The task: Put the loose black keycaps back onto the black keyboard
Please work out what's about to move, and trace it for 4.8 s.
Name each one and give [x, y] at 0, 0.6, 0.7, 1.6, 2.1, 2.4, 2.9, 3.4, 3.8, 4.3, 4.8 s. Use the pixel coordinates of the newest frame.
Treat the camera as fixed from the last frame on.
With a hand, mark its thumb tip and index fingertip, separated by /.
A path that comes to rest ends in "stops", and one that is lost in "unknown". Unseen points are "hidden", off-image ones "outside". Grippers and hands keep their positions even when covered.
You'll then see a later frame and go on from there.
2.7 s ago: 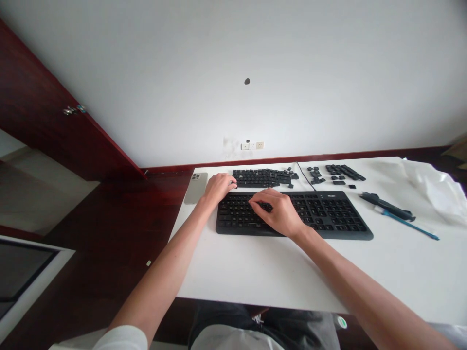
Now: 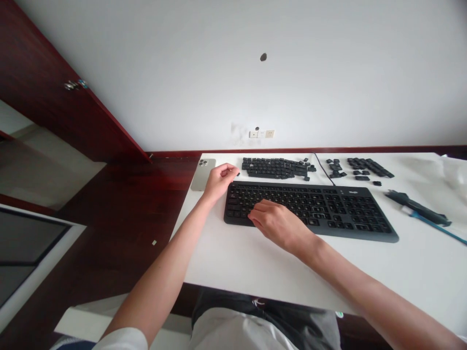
black spacebar keycap: [266, 175] [266, 175] [266, 175] [263, 176] [292, 183] [291, 183] [271, 208] [265, 216] stops
left hand: [241, 170]/[238, 175] [238, 171]/[237, 175] [236, 172]/[235, 175] [237, 171]/[235, 175] [253, 207]/[262, 216] [253, 214]/[262, 224] [249, 184]/[248, 193] [260, 215]/[258, 213] [259, 216]/[257, 213] [259, 216]/[257, 214] [262, 220]/[255, 216]
right hand: [255, 218]/[257, 225] [256, 213]/[255, 219] [263, 194]/[260, 197] [265, 176]/[260, 177] [299, 191]/[298, 186] [299, 192]/[297, 185] [286, 213]/[278, 209] [281, 220]/[273, 219] [281, 218]/[276, 219] stops

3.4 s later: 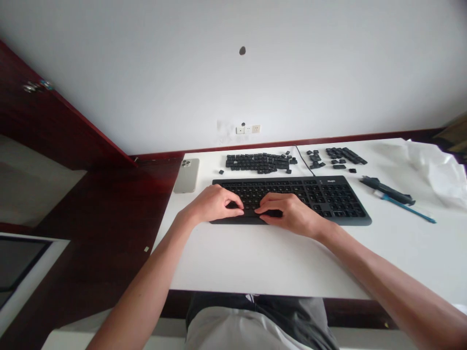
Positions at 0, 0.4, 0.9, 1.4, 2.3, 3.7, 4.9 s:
small black keycap: hidden hidden hidden hidden [260, 172] [259, 171] [281, 206]
left hand: [242, 212]/[241, 211] [242, 214]/[240, 211] [242, 214]/[240, 211] [245, 217]/[239, 213] [243, 216]/[241, 215] [219, 165]/[217, 170] [242, 180]/[238, 184]
right hand: [263, 215]/[255, 215] [263, 213]/[259, 215] [264, 214]/[257, 215] [263, 215]/[257, 218] [269, 217]/[255, 219] [259, 171]/[258, 173] [284, 208]/[281, 203]

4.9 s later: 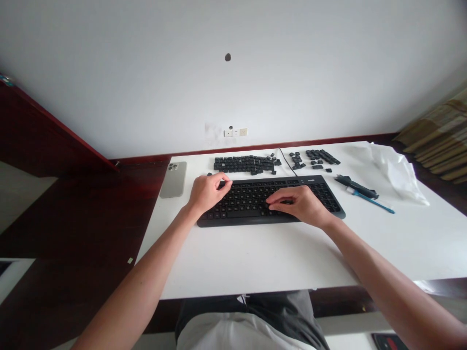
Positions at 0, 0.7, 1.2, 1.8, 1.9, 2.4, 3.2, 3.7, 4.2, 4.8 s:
small black keycap: hidden hidden hidden [253, 172] [253, 172] [251, 173] [274, 206] [273, 212] stops
left hand: [230, 182]/[226, 186] [236, 187]/[233, 191] [237, 188]/[234, 192] [253, 221]/[253, 186] [250, 232]/[253, 184] [246, 228]/[253, 190] [244, 228]/[251, 187] [243, 227]/[251, 188] [245, 228]/[251, 188] [256, 230]/[262, 189]
right hand: [269, 208]/[267, 203] [267, 215]/[261, 217] [267, 214]/[261, 220] [265, 194]/[259, 195] [262, 178]/[258, 179] [254, 173]/[252, 176] [276, 209]/[274, 204] [278, 213]/[271, 214] [282, 218]/[272, 220] [276, 215]/[270, 219]

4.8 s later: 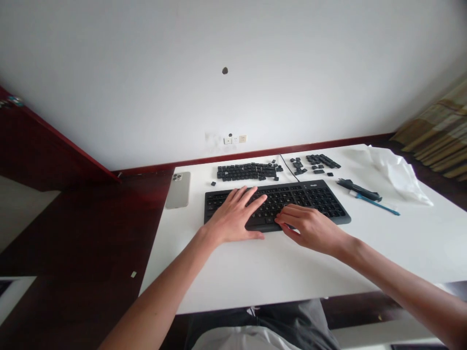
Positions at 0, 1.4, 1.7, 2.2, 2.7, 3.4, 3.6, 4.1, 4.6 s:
small black keycap: [262, 178] [263, 176] [274, 188] [288, 217] [287, 218] stops
right hand: [282, 223]/[276, 226] [267, 177]/[265, 177] [274, 191]/[275, 190] [290, 218]/[289, 218] [291, 220]/[287, 220] [290, 219]/[286, 222] [293, 220]/[286, 224] [299, 226]/[283, 224] [295, 223]/[285, 224]

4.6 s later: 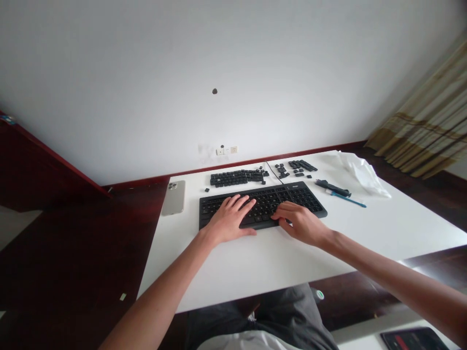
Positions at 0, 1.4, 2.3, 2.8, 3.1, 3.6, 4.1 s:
small black keycap: hidden [258, 179] [272, 172] [281, 195] [279, 197] [280, 208] [279, 208]
right hand: [280, 219]/[272, 221] [258, 180]/[258, 181] [272, 173]/[271, 172] [280, 196]/[282, 197] [280, 199]/[280, 200] [283, 209]/[279, 208] [283, 208]/[277, 209]

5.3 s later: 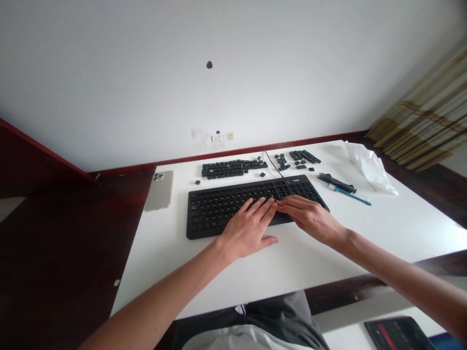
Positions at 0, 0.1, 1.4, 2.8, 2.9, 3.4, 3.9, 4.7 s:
blue toothbrush: [350, 195] [350, 195] [350, 195] [363, 197] [365, 198] [369, 203] [377, 204] [377, 204]
black utility knife: [336, 183] [336, 183] [336, 183] [336, 183] [336, 183] [336, 183] [336, 183] [356, 159]
left hand: [278, 240]/[280, 206] [279, 238]/[280, 206] [269, 234]/[271, 217] [276, 226]/[281, 206] [277, 225]/[281, 206] [277, 226]/[276, 204] [280, 220]/[276, 206] [277, 207]/[275, 206]
right hand: [293, 212]/[271, 210] [294, 213]/[272, 210] [267, 165]/[264, 166] [352, 199]/[349, 192] [355, 197]/[353, 191] [361, 202]/[359, 201] [356, 194]/[360, 191] [333, 164]/[334, 161]

